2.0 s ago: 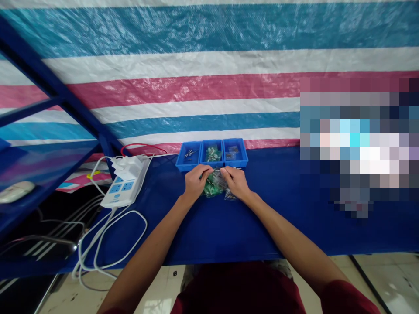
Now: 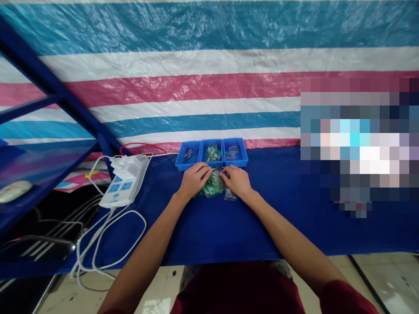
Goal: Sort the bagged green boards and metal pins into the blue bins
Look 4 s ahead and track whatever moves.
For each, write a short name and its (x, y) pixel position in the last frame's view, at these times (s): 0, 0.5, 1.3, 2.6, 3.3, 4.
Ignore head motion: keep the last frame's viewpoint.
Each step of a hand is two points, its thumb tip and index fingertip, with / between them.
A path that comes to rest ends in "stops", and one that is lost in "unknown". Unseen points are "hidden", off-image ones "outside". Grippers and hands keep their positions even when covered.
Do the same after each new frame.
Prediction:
right hand: (221, 174)/(223, 175) (215, 179)/(219, 174) (215, 182)/(216, 177) (217, 178)/(217, 171) (219, 175)/(220, 176) (226, 167)/(223, 170)

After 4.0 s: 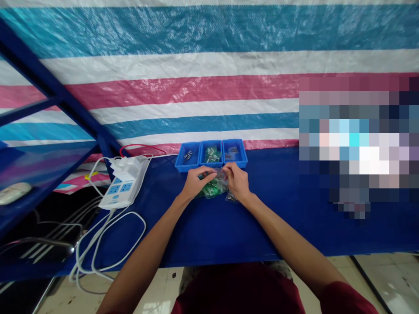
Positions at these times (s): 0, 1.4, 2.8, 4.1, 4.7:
small clear plastic bag: (221, 174) (214, 168) (216, 172) (218, 171) (221, 164)
left hand: (216, 174)/(216, 174) (215, 172)/(206, 163) (217, 174)/(215, 174) (216, 173)/(215, 170) (207, 166)/(207, 168)

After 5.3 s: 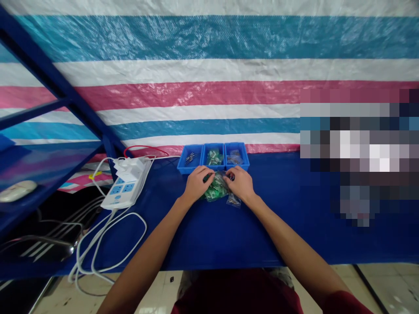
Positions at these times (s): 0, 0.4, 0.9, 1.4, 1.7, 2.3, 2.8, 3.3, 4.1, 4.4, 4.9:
left hand: (214, 175)/(215, 176) (214, 175)/(216, 176) (218, 177)/(218, 167) (215, 174)/(218, 170) (214, 174)/(214, 173) (216, 173)/(215, 171) (217, 177)/(218, 169) (215, 173)/(216, 174) (215, 172)/(216, 172) (218, 176)/(216, 175) (216, 175)/(216, 170)
right hand: (226, 177)/(227, 176) (225, 177)/(225, 178) (227, 171)/(224, 173) (227, 172)/(223, 171) (228, 173)/(222, 169) (224, 174)/(219, 173) (226, 172)/(222, 173) (222, 174)/(220, 175) (224, 175)/(219, 173) (223, 174)/(221, 172) (222, 175)/(220, 177)

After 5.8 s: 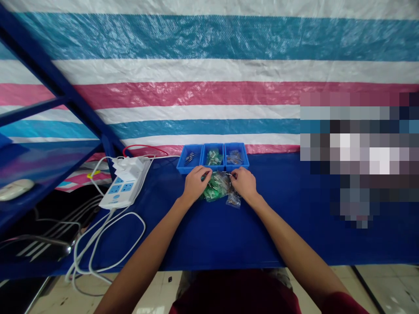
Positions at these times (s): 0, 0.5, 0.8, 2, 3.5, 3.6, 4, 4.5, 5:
small metal pin: (229, 174) (226, 170) (219, 174) stops
right hand: (232, 175)/(231, 176) (231, 171)/(231, 174) (224, 174)/(223, 177) stops

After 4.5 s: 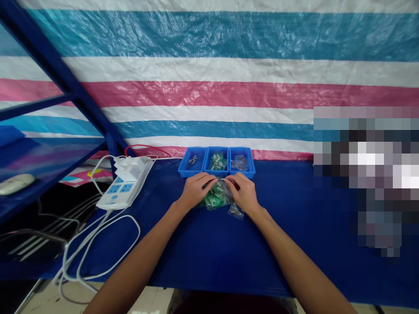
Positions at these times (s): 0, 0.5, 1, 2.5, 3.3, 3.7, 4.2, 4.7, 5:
small metal pin: (221, 179) (223, 178) (224, 176) (223, 176) (222, 179) (222, 176) (214, 172) hidden hidden
left hand: (216, 181)/(217, 181) (221, 179)/(219, 180) (221, 177)/(221, 178) (217, 177)/(218, 176) (221, 181)/(219, 178) (218, 178)/(218, 176) (210, 177)/(215, 172) (201, 166)/(200, 159) (213, 185)/(211, 180)

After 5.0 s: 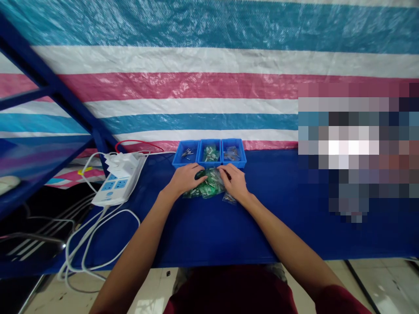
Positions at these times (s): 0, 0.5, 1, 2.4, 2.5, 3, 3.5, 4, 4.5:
bagged green circuit board: (204, 176) (210, 166) (214, 165) (214, 169) (215, 168) (211, 165) (213, 171) (212, 169) (210, 164)
left hand: (207, 176)/(204, 171) (201, 165)/(203, 164) (215, 168)/(214, 163) (214, 172)/(212, 169) (213, 171)/(212, 168) (210, 168)/(205, 161) (212, 172)/(214, 170) (214, 173)/(209, 161) (211, 169)/(206, 161)
right hand: (221, 170)/(216, 170) (220, 171)/(217, 166) (219, 170)/(218, 172) (219, 171)/(218, 172) (219, 171)/(218, 173) (224, 170)/(216, 162) (221, 171)/(217, 169) (220, 171)/(218, 173) (223, 170)/(218, 163)

